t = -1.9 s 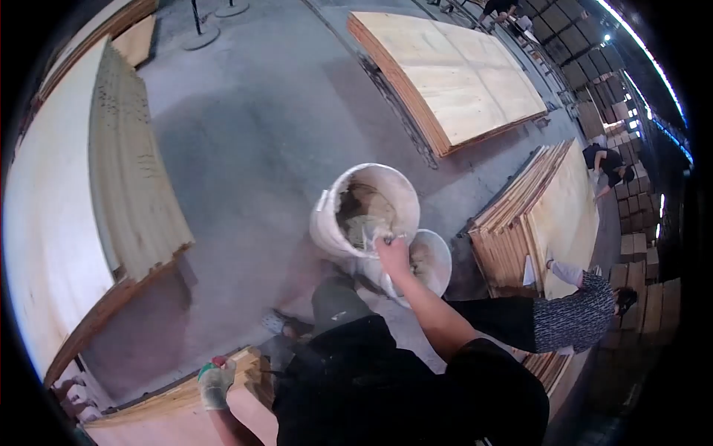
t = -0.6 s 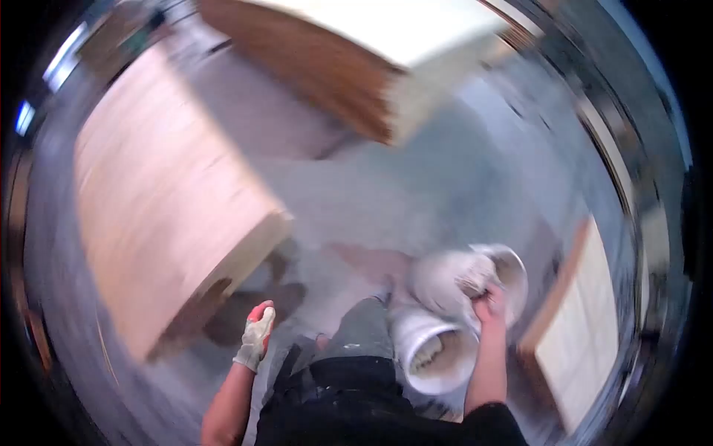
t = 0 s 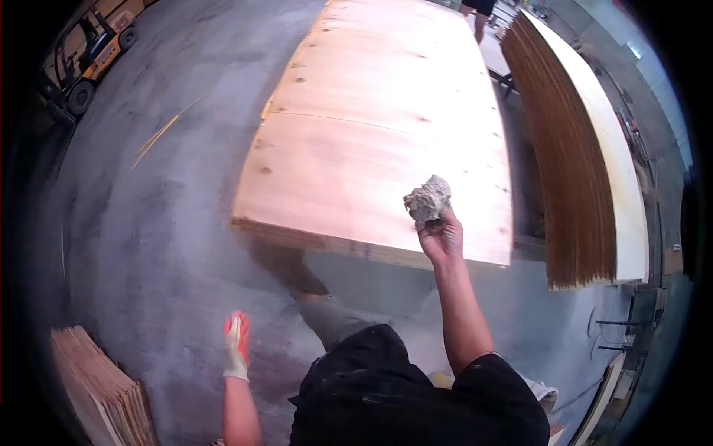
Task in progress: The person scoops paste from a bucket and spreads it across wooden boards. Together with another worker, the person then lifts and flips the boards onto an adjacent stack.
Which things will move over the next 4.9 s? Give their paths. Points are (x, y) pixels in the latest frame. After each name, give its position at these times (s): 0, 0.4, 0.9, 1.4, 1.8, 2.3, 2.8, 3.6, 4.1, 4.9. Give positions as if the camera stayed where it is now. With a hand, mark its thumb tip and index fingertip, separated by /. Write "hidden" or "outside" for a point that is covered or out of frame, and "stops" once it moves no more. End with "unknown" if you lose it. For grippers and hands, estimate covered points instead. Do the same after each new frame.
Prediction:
metal putty scraper: (429, 205) (278, 166) (270, 174) (264, 167) (269, 134) (300, 92) (422, 143) (276, 135) (273, 92) (305, 56)
left hand: (233, 321)/(236, 315) (176, 361)/(183, 366) (114, 197)/(118, 204) (210, 79)/(212, 81) (298, 76)/(312, 71) (348, 75)/(359, 69) (376, 78)/(377, 69) (329, 56)/(345, 51) (317, 54)/(331, 47) (325, 24)/(338, 19)
right hand: (441, 204)/(433, 189) (281, 161)/(284, 152) (270, 172)/(275, 172) (260, 167)/(265, 167) (266, 132)/(266, 135) (296, 93)/(299, 96) (423, 142)/(422, 146) (273, 132)/(275, 137) (267, 93)/(275, 95) (301, 54)/(302, 58)

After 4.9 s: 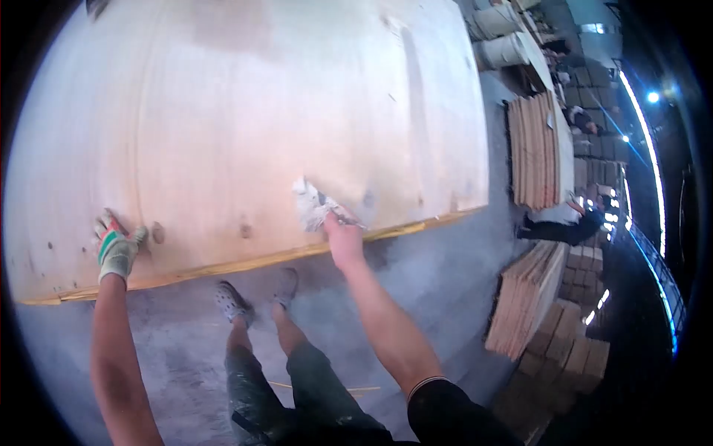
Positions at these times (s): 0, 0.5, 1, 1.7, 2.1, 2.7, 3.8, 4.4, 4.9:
metal putty scraper: (320, 207) (269, 243) (165, 81) (132, 160) (162, 224) (168, 223) (58, 276) hidden hidden
left hand: (142, 231)/(107, 206) (139, 230)/(103, 213) (74, 155)/(54, 147) (72, 154)/(55, 147) (51, 250)/(35, 233) (56, 249)/(39, 233) unknown
right hand: (323, 216)/(323, 213) (278, 254)/(275, 236) (164, 84)/(171, 90) (142, 170)/(135, 158) (166, 236)/(170, 229) (173, 234)/(174, 222) (63, 287)/(57, 273) unknown

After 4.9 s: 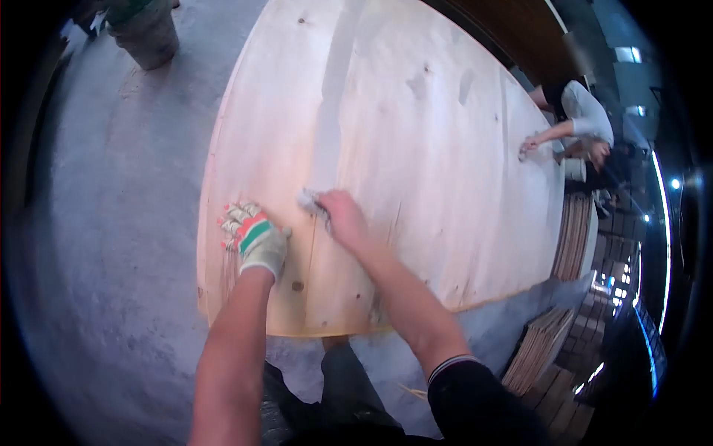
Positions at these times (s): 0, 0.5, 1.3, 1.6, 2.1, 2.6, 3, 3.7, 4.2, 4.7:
metal putty scraper: (313, 203) (312, 290) (307, 279) (272, 334) (244, 302) (332, 338) (283, 339) hidden hidden hidden
left hand: (283, 235)/(245, 203) (230, 314)/(202, 279) (230, 313)/(203, 282) (225, 317)/(199, 286) (98, 349)/(94, 339) (95, 278)/(98, 270) (77, 204)/(81, 197) unknown
right hand: (326, 213)/(318, 201) (320, 297)/(324, 283) (318, 289)/(315, 276) (277, 345)/(278, 334) (242, 316)/(248, 308) (326, 340)/(328, 337) (284, 344)/(287, 338) unknown

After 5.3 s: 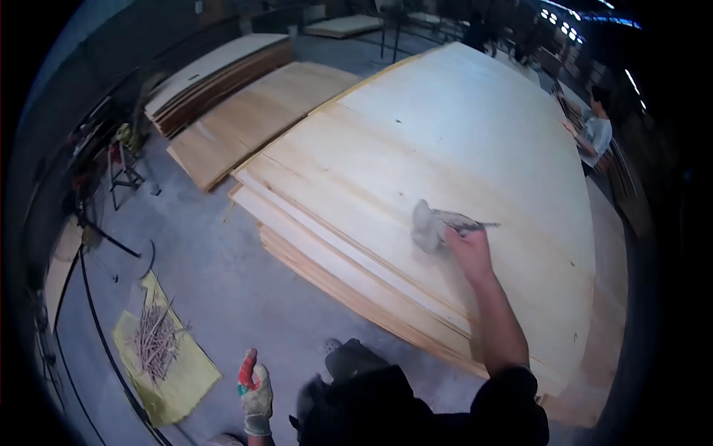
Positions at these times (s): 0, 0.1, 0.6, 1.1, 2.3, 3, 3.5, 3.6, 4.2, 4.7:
metal putty scraper: (442, 224) (399, 195) (349, 164) (402, 252) (308, 136) (329, 98) (502, 206) (509, 212) (352, 115) (345, 94)
left hand: (257, 366)/(249, 353) (225, 338)/(220, 326) (230, 153)/(239, 146) (300, 126)/(308, 125) (401, 89)/(413, 85) (406, 88)/(419, 84) (428, 80)/(437, 76) stops
right hand: (443, 229)/(438, 220) (402, 202)/(399, 195) (348, 163)/(352, 167) (404, 248)/(408, 257) (304, 135)/(307, 138) (325, 98)/(330, 100) (508, 200)/(508, 210) (514, 206)/(515, 218) (346, 113)/(354, 116) (336, 93)/(347, 93)

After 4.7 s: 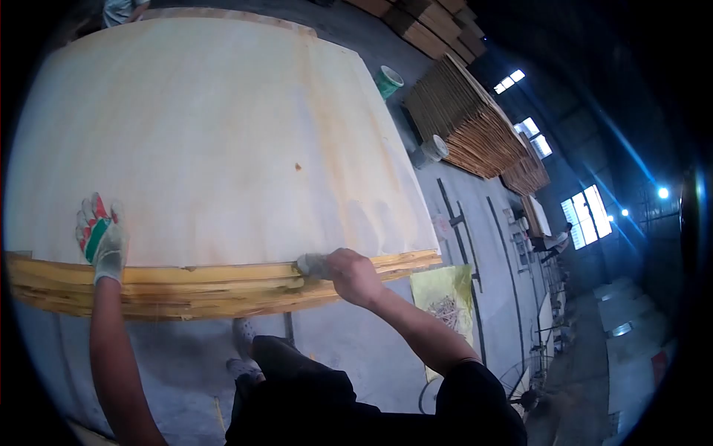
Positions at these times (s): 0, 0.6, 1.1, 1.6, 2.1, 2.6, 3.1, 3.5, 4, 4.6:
metal putty scraper: (316, 265) (248, 239) (154, 120) (139, 167) (94, 207) (70, 219) (42, 209) (120, 78) (61, 182) (74, 201)
left hand: (114, 207)/(94, 196) (50, 222)/(46, 203) unknown
right hand: (340, 264)/(326, 253) (259, 241)/(252, 233) (153, 126)/(154, 125) (150, 162)/(143, 163) (92, 205)/(95, 200) (65, 223)/(71, 219) (43, 208)/(45, 203) (120, 73)/(125, 73) (66, 183)/(63, 178) (75, 204)/(81, 200)

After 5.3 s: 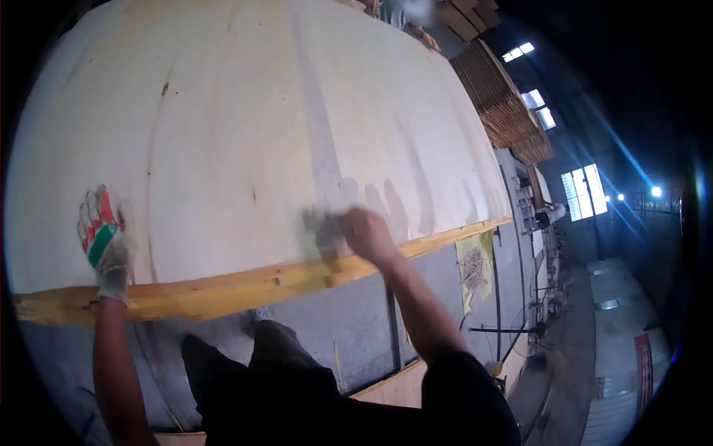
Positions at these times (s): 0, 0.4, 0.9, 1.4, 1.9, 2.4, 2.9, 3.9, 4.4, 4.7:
metal putty scraper: (330, 225) (291, 239) (246, 252) (108, 271) (106, 231) (182, 80) (86, 103) hidden hidden hidden
left hand: (120, 205)/(102, 184) (76, 210)/(69, 182) (34, 219)/(23, 204) (31, 219)/(22, 204) unknown
right hand: (339, 218)/(338, 216) (278, 241)/(277, 230) (241, 251)/(235, 241) (124, 286)/(115, 268) (108, 234)/(106, 221) (177, 79)/(184, 80) (83, 104)/(89, 96) (23, 281)/(21, 271) unknown

